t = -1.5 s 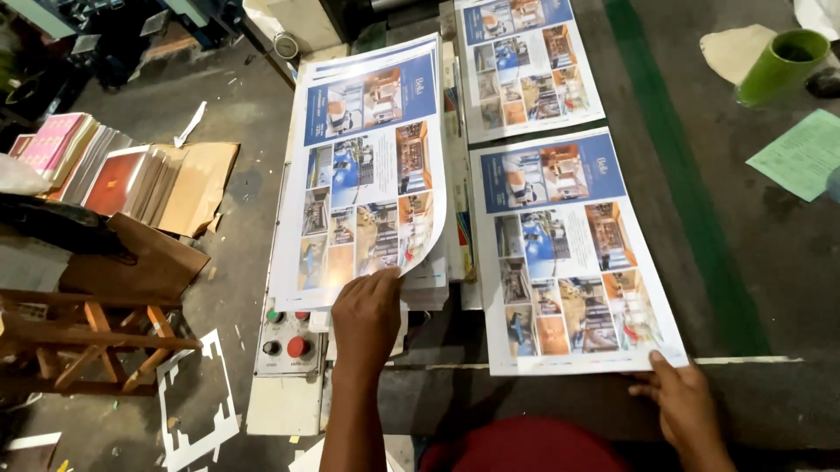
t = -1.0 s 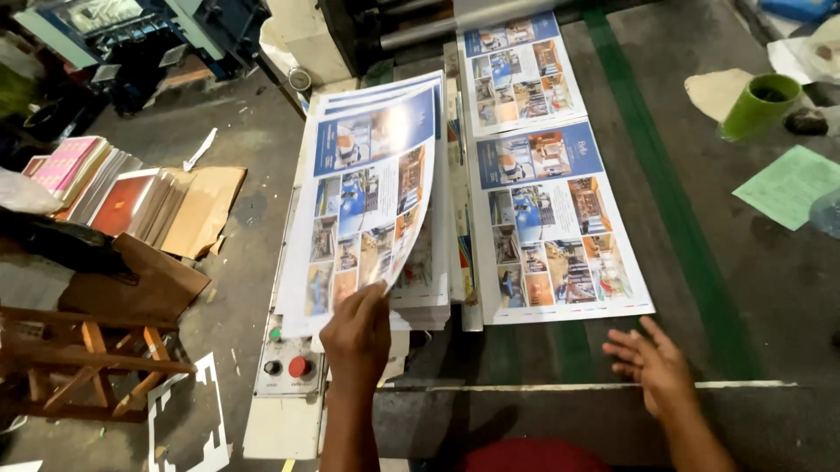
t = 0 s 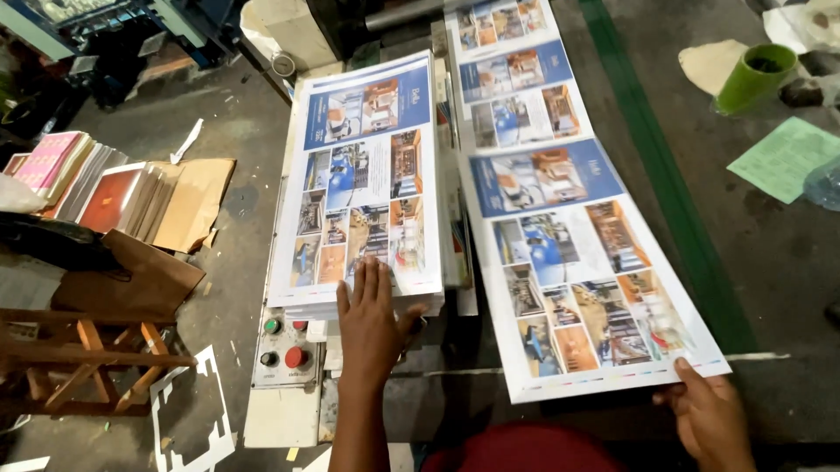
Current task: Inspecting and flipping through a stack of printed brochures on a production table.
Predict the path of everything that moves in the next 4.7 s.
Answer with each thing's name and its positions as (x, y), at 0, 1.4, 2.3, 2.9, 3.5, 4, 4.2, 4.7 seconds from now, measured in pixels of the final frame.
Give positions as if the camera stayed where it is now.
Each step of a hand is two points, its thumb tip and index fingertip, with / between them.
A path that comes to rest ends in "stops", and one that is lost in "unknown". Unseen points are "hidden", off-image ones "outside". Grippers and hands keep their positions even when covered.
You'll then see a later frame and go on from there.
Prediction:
printed brochure sheet: (584, 262) (516, 44) (516, 44) (516, 44) (516, 44) (516, 44) (516, 44) hidden
printed brochure sheet: (361, 181) (376, 189) (581, 265) (573, 264) (545, 106) stops
printed brochure sheet: hidden hidden (373, 195) (372, 193) (355, 184) (496, 226) (533, 250) (594, 278)
printed brochure sheet: hidden hidden hidden hidden hidden (355, 192) (355, 192) (373, 185)
left hand: (422, 302)/(380, 265) (401, 288)/(400, 286) (409, 318)/(396, 285) (403, 307)/(396, 294) (379, 288)/(379, 271) (538, 362)/(532, 329) (448, 315)/(434, 286) (392, 289)/(393, 280)
right hand: (680, 362)/(672, 354) (603, 352)/(594, 334) (698, 377)/(684, 370) (656, 376)/(646, 370) (610, 345)/(606, 324) (584, 333)/(570, 323) (645, 348)/(635, 339) (685, 395)/(675, 385)

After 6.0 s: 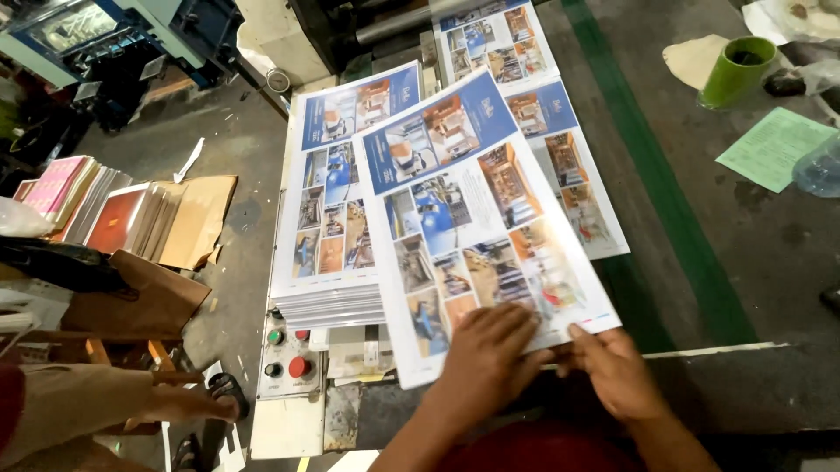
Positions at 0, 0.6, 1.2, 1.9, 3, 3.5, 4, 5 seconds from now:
printed brochure sheet: (475, 226) (588, 264) (566, 265) (480, 36) stops
printed brochure sheet: (335, 181) (335, 181) (363, 167) (389, 186) (586, 268) (568, 260) (500, 77) (500, 77)
printed brochure sheet: hidden hidden hidden hidden (360, 171) (364, 169) (369, 182) (388, 176)
left hand: (542, 352)/(536, 322) (399, 286)/(388, 266) (391, 284)/(379, 257) (416, 280)/(417, 269) (387, 275)/(375, 251) (381, 268)/(376, 253) (378, 258)/(372, 265) (455, 304)/(455, 282)
right hand: (574, 330)/(558, 324) (683, 376)/(670, 366) (655, 386)/(644, 379) (614, 344)/(606, 325) (689, 380)/(679, 370) (654, 375)/(644, 370) (645, 341)/(645, 323) (536, 319)/(522, 295)

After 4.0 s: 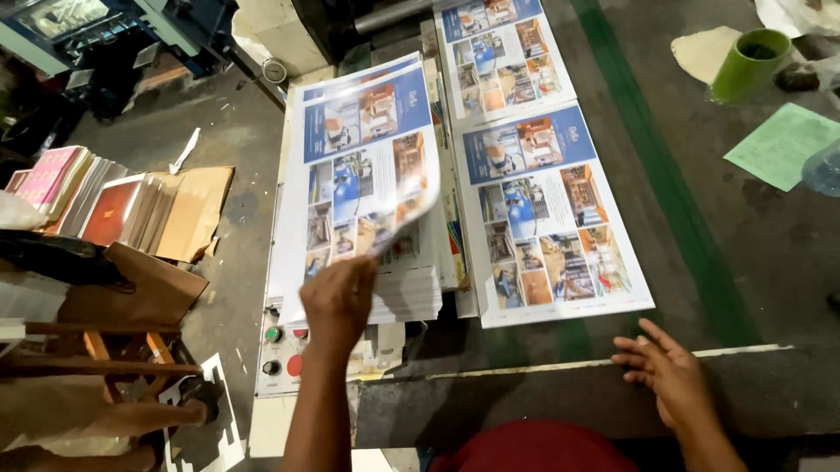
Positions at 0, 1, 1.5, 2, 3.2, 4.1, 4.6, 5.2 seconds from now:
printed brochure sheet: (365, 184) (382, 181) (567, 224) (555, 244) (487, 85) stops
printed brochure sheet: hidden hidden (377, 210) (369, 209) (515, 244) (540, 260) (475, 119) (475, 119)
left hand: (375, 261)/(368, 267) (453, 307)/(452, 285) (461, 318)/(447, 283) (404, 298)/(402, 280) (435, 297)/(423, 268) (385, 269)/(386, 259) (358, 236)/(352, 242) (405, 263)/(408, 266)
right hand: (644, 341)/(644, 322) (534, 320)/(520, 296) (647, 341)/(638, 324) (633, 341)/(624, 336) (649, 339)/(637, 326) (632, 356)/(622, 348) (624, 347)/(619, 328) (549, 322)/(534, 303)

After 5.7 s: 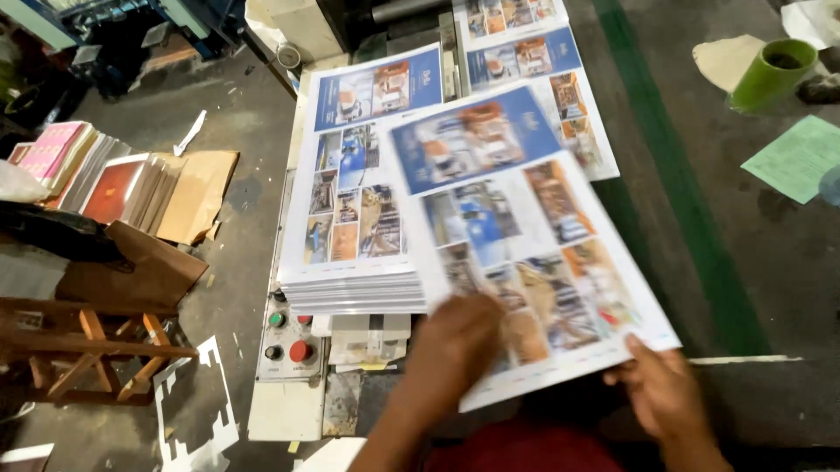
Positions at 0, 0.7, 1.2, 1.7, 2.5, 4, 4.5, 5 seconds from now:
printed brochure sheet: (525, 243) (565, 250) (548, 181) (548, 181) (548, 181) (548, 181) (548, 181) hidden
printed brochure sheet: (352, 168) (368, 171) (362, 179) (389, 186) (397, 178) (547, 155) (496, 22) (496, 22)
printed brochure sheet: hidden hidden hidden hidden hidden (365, 173) (347, 155) (509, 209)
left hand: (497, 340)/(497, 327) (389, 274)/(393, 266) (391, 271)/(392, 268) (400, 264)/(400, 263) (402, 257)/(401, 253) (407, 282)/(397, 273) (382, 245)/(378, 243) (451, 294)/(454, 269)
right hand: (630, 340)/(617, 330) (651, 352)/(639, 344) (641, 291)/(629, 297) (540, 250)/(519, 267) (537, 251)/(523, 269) (594, 215)/(589, 206) (556, 262)/(549, 253) (612, 295)/(604, 288)

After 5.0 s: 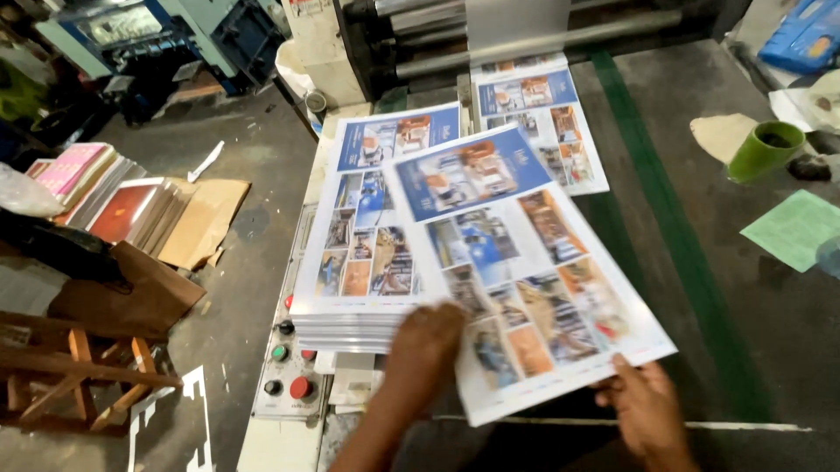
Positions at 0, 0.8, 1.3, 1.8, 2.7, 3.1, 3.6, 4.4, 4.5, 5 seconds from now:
printed brochure sheet: (525, 269) (566, 243) (548, 147) (548, 147) (548, 147) (548, 147) (548, 147) hidden hidden hidden
printed brochure sheet: (361, 210) (392, 212) (446, 257) (564, 307) (576, 277) (567, 159) stops
printed brochure sheet: hidden hidden (333, 226) (333, 226) (425, 243) (494, 262) (569, 305) (595, 315) (593, 305) (588, 164)
printed brochure sheet: hidden hidden hidden hidden hidden (405, 218) (405, 218) (445, 226) (445, 227) (477, 279)
left hand: (457, 344)/(462, 319) (393, 295)/(393, 291) (488, 370)/(486, 346) (418, 323)/(400, 288) (423, 338)/(423, 329) (506, 392)/(505, 373) (433, 321)/(418, 288) (423, 317)/(425, 309) (425, 325)/(428, 316) (482, 381)/(482, 364)
right hand: (616, 361)/(608, 352) (616, 315)/(609, 308) (549, 371)/(539, 353) (659, 412)/(645, 401) (630, 361)/(621, 352) (572, 394)/(559, 374) (662, 416)/(646, 407) (659, 448)/(647, 438) (649, 430)/(639, 420) (601, 421)/(592, 399)

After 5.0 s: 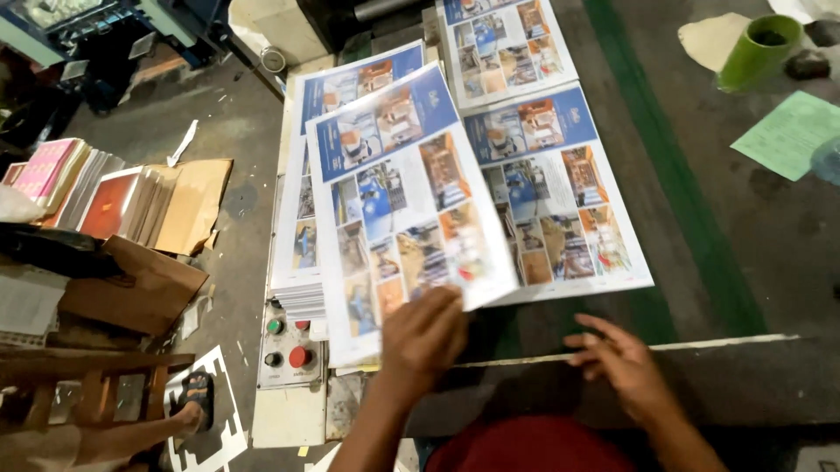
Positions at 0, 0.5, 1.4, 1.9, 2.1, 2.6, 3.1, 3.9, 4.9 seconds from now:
printed brochure sheet: (404, 210) (497, 242) (580, 255) (566, 221) (521, 76) stops
printed brochure sheet: hidden (331, 166) (376, 168) (374, 177) (381, 183) (482, 214) (584, 251) (572, 242) (571, 147)
printed brochure sheet: hidden hidden hidden hidden hidden (345, 157) (345, 157) (379, 173) (476, 214)
left hand: (461, 316)/(459, 300) (427, 278)/(429, 265) (394, 263)/(394, 259) (396, 272)/(392, 264) (407, 291)/(406, 280) (508, 334)/(513, 316) (395, 266)/(388, 241) (404, 270)/(402, 263) (484, 316)/(484, 306)
right hand: (590, 337)/(581, 319) (609, 323)/(594, 315) (672, 370)/(659, 361) (635, 323)/(627, 316) (627, 340)/(626, 322) (577, 320)/(560, 310) (679, 354)/(667, 346) (647, 351)/(636, 344) (581, 310)/(564, 305)

